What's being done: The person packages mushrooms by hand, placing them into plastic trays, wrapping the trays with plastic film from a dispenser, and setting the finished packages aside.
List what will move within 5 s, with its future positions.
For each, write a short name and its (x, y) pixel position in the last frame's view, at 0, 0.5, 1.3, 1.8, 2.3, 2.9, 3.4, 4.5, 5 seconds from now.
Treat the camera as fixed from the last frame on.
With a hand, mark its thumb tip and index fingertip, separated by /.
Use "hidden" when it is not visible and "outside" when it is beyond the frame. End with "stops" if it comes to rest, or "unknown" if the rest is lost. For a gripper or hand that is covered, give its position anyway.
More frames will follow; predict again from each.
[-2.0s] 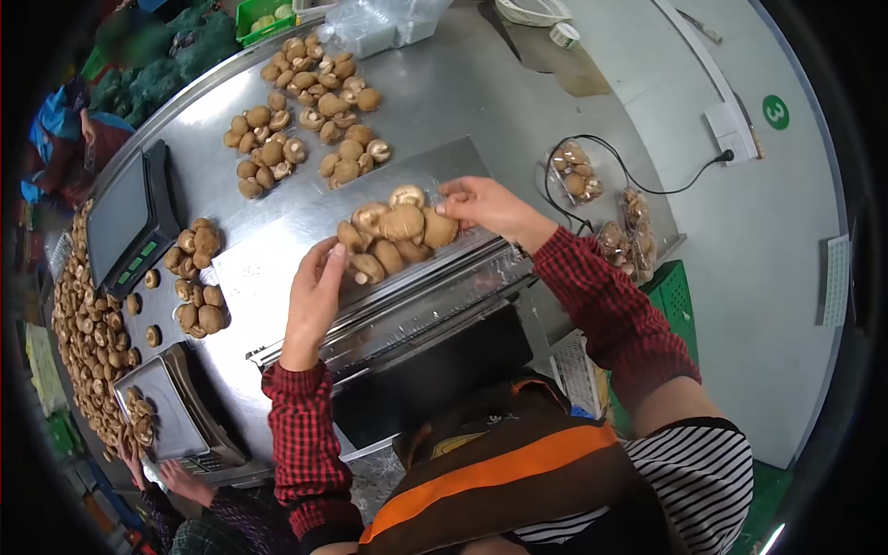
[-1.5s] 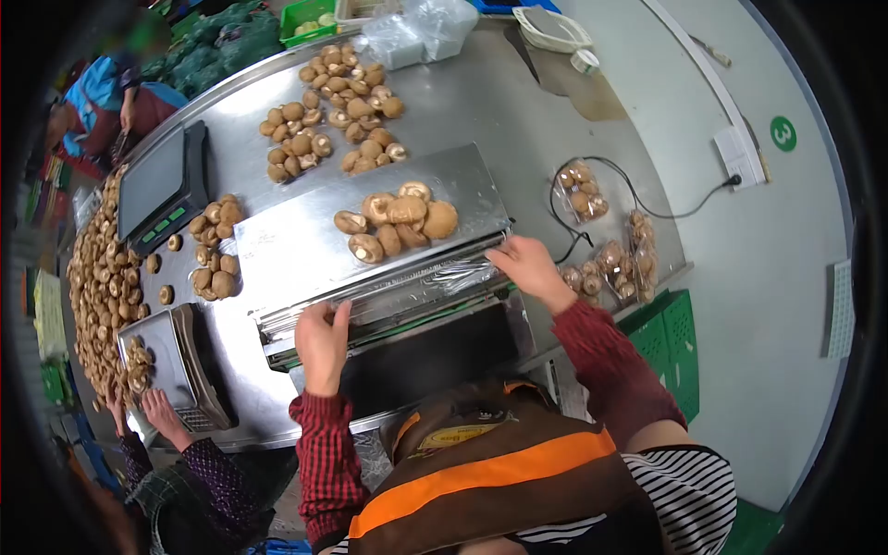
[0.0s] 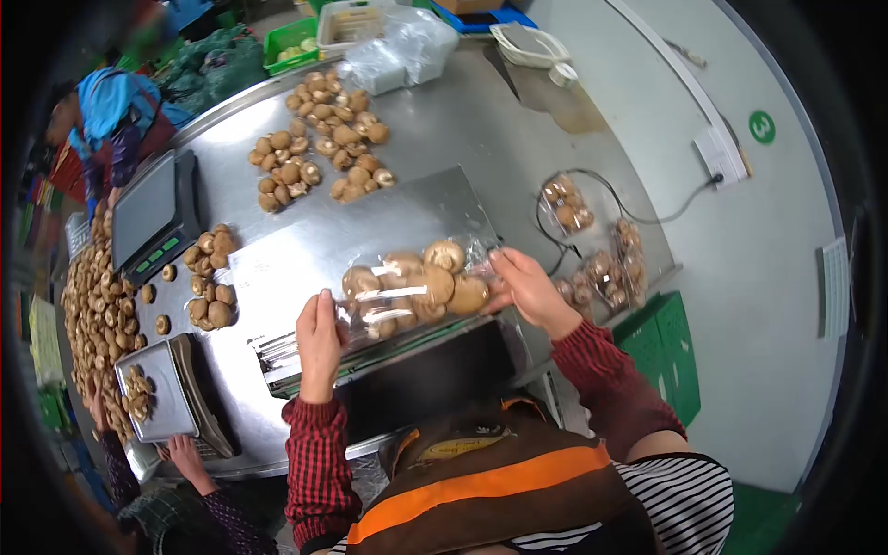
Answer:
clear tray of mushrooms: (413, 290) (471, 394) (488, 449) (662, 271) (641, 251) (651, 251) stops
clear tray of mushrooms: (137, 393) (137, 393) (137, 393) (137, 393) (137, 393) (137, 393) (309, 255) (373, 239) (381, 256)
left hand: (323, 294)/(340, 314) (404, 379)/(393, 395) (519, 429)/(526, 427) (486, 335)/(489, 335) (420, 292)/(424, 284) (192, 309)/(192, 301) (247, 252)/(261, 269) (227, 264)/(248, 262) (363, 296)/(321, 241)
right hand: (493, 252)/(479, 262) (544, 375)/(542, 386) (565, 445)/(556, 418) (699, 279)/(688, 282) (641, 223)/(640, 224) (319, 244)/(325, 248) (340, 232)/(351, 225) (491, 141)/(475, 158) (425, 201)/(428, 218)

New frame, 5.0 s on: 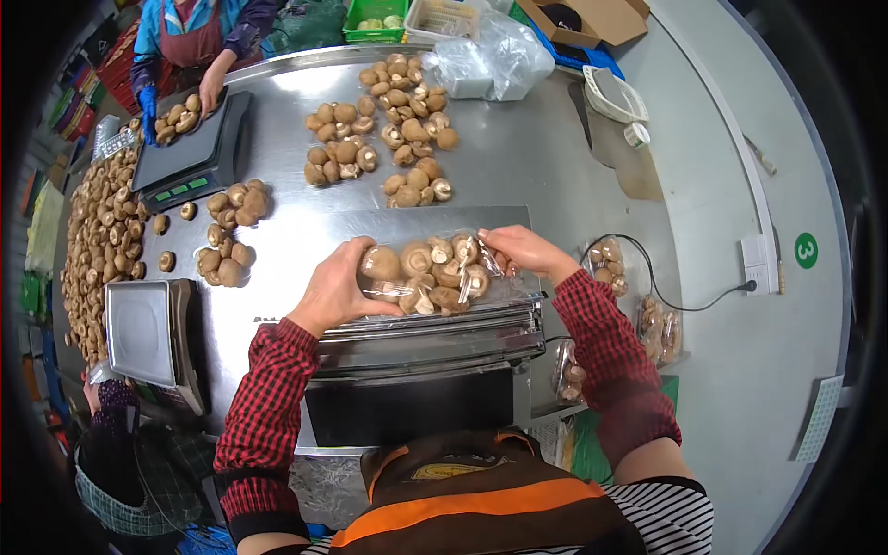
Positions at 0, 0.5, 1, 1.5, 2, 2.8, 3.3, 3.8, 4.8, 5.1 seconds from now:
clear tray of mushrooms: (423, 275) (431, 281) (450, 414) (469, 457) (505, 412) (564, 265) stops
clear tray of mushrooms: (178, 119) (178, 119) (178, 119) (178, 119) (178, 119) (269, 224) (422, 267) (422, 272) (420, 280) (427, 276)
left hand: (397, 316)/(368, 243) (361, 278)/(366, 300) (397, 404)/(387, 421) (488, 424)/(486, 432) (510, 434)/(521, 429) (294, 249)/(230, 214) (425, 310)/(395, 221) (356, 338)/(342, 349) (403, 322)/(371, 250) (356, 286)/(357, 285)
right hand: (486, 233)/(481, 250) (519, 261)/(506, 267) (530, 419)/(530, 423) (494, 458)/(487, 458) (582, 431)/(589, 406) (259, 212)/(262, 187) (441, 255)/(460, 222) (517, 322)/(524, 329) (481, 227)/(479, 257) (495, 252)/(484, 260)

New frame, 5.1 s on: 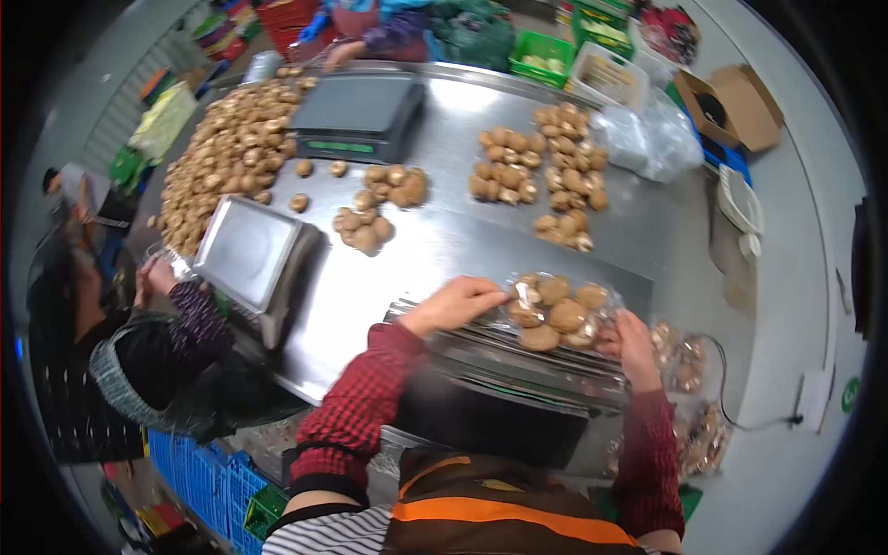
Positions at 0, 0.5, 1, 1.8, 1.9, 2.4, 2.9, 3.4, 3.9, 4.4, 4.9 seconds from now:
clear tray of mushrooms: (558, 312) (518, 411) (524, 455) (546, 493) (647, 460) (698, 421) stops
clear tray of mushrooms: (362, 226) (362, 226) (362, 226) (362, 226) (362, 226) (362, 226) (359, 223) (349, 218) (480, 235) (520, 259) (521, 257)
left hand: (504, 296)/(500, 297) (477, 387)/(458, 402) (528, 421)/(511, 424) (560, 483)/(563, 500) (589, 465)/(594, 470) (336, 261)/(339, 258) (342, 196)/(345, 197) (329, 192)/(338, 193) (467, 191)/(465, 195) (394, 246)/(393, 220) (412, 224)/(404, 208)
right hand: (620, 312)/(607, 316) (584, 434)/(569, 442) (573, 476)/(559, 476) (585, 521)/(599, 503) (659, 495)/(659, 482) (601, 248)/(588, 245) (375, 228)/(381, 228) (365, 215)/(390, 208) (507, 227)/(523, 225) (536, 306)/(562, 236) (528, 300)/(545, 234)

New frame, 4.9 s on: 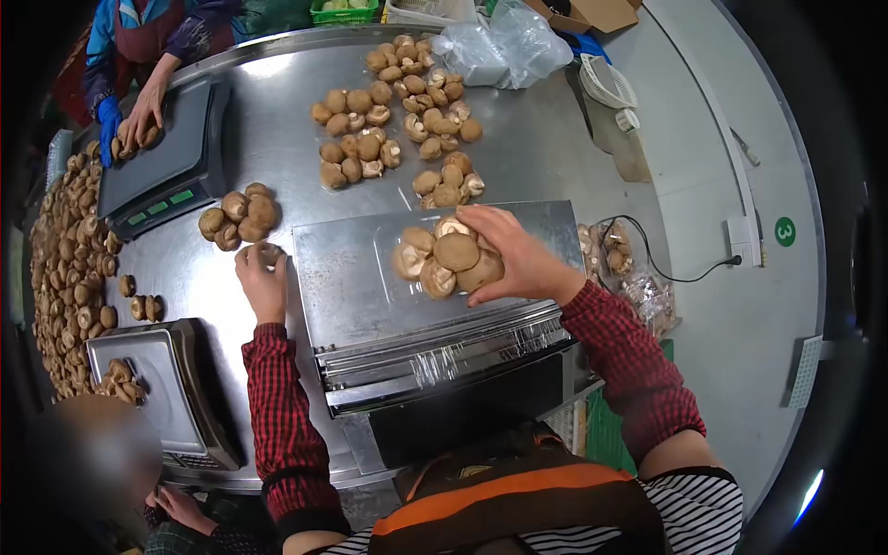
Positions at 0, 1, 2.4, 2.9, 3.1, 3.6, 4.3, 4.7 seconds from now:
clear tray of mushrooms: (444, 257) (500, 273) (510, 269) (509, 286) (501, 282) (497, 289) (495, 407) (507, 428)
left hand: (282, 259)/(264, 245) (471, 250)/(457, 234) (457, 236)/(450, 220) (521, 330)/(497, 254) (516, 329)/(495, 250) (449, 295)/(452, 308) (467, 407)/(455, 419) (533, 407)/(534, 408)
right hand: (475, 301)/(462, 217) (511, 262)/(511, 228) (560, 183)/(540, 190) (553, 238)/(540, 251) (559, 224)/(547, 246) (587, 273)/(575, 282) (584, 402)/(583, 406) (543, 452)/(544, 438)

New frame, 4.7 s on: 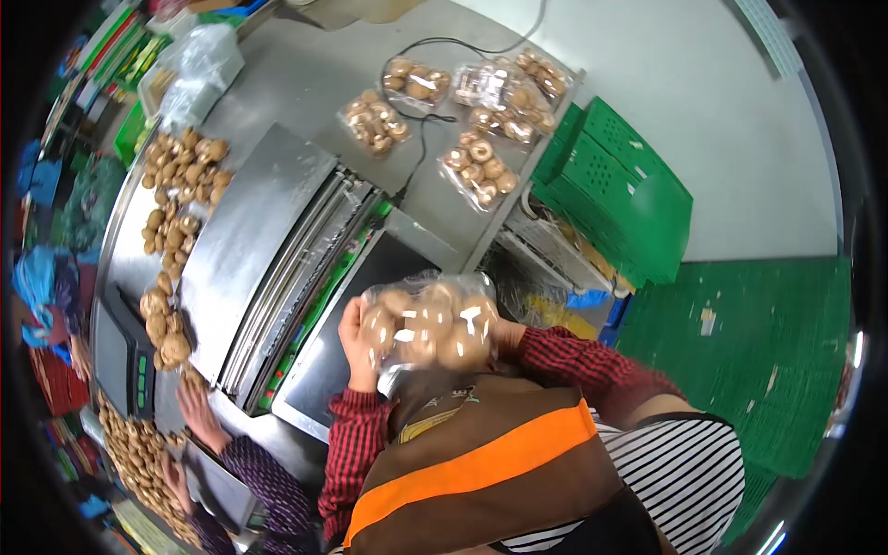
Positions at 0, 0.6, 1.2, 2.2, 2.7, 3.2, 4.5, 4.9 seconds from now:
clear tray of mushrooms: (429, 325) (427, 342) (427, 90) stops
clear tray of mushrooms: (165, 327) (165, 327) (165, 327) (165, 327) (165, 327) (165, 327) (255, 236) (184, 329)
left hand: (370, 307)/(374, 306) (372, 339)/(418, 325) (183, 356)/(151, 376) (241, 337)/(239, 354) (156, 359)/(166, 368) (164, 374)/(187, 384) (233, 274)/(200, 278) (178, 375)/(154, 396)
right hand: (446, 336)/(430, 322) (477, 321)/(456, 290) (265, 136)/(270, 127) (329, 201)/(346, 187) (268, 136)/(278, 149) (270, 128)/(291, 150) (248, 215)/(262, 191) (160, 338)/(153, 291)

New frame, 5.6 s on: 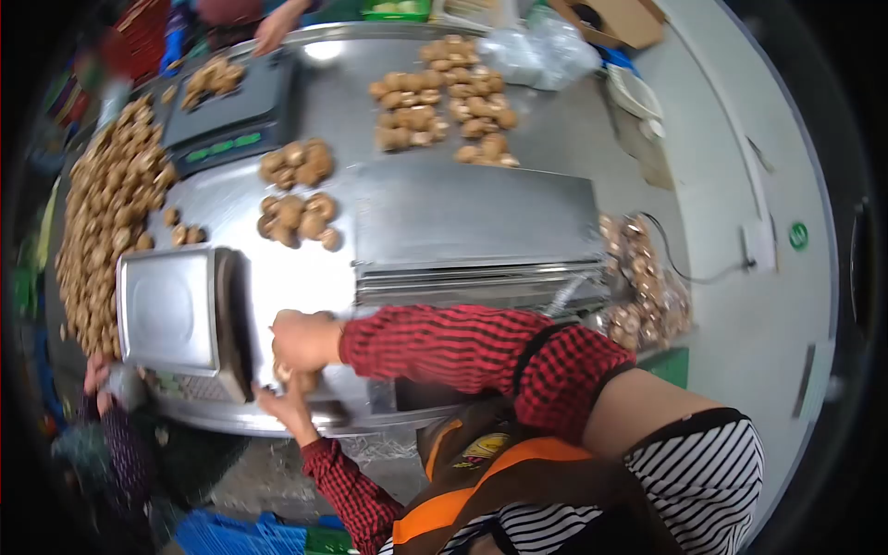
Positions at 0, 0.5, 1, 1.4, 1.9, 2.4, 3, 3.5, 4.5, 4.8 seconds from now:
clear tray of mushrooms: (296, 368) (304, 361) (314, 353) (324, 345) stops
steel film dispenser lid: (479, 215) (479, 215) (487, 219) (503, 194) (488, 119) stops
yellow roll of plastic film: hidden hidden hidden (509, 229) (504, 221) (507, 216) (501, 211) (517, 216) stops
left hand: (292, 368)/(253, 375) (342, 255)/(343, 248) (366, 279)/(350, 262) (366, 180)/(348, 184) (397, 230)/(400, 209) (414, 226)/(421, 187) (403, 200)/(401, 182) (448, 252)/(416, 272) (361, 272)/(364, 293) (350, 297)/(371, 298)
right hand: (291, 358)/(291, 347) (611, 246)/(606, 249) (606, 260)/(603, 252) (605, 262)/(604, 255) (515, 245)/(508, 195) (520, 241)/(502, 192) (507, 240)/(489, 190) (559, 257)/(573, 251) (511, 265)/(512, 267) (535, 313)/(539, 317)

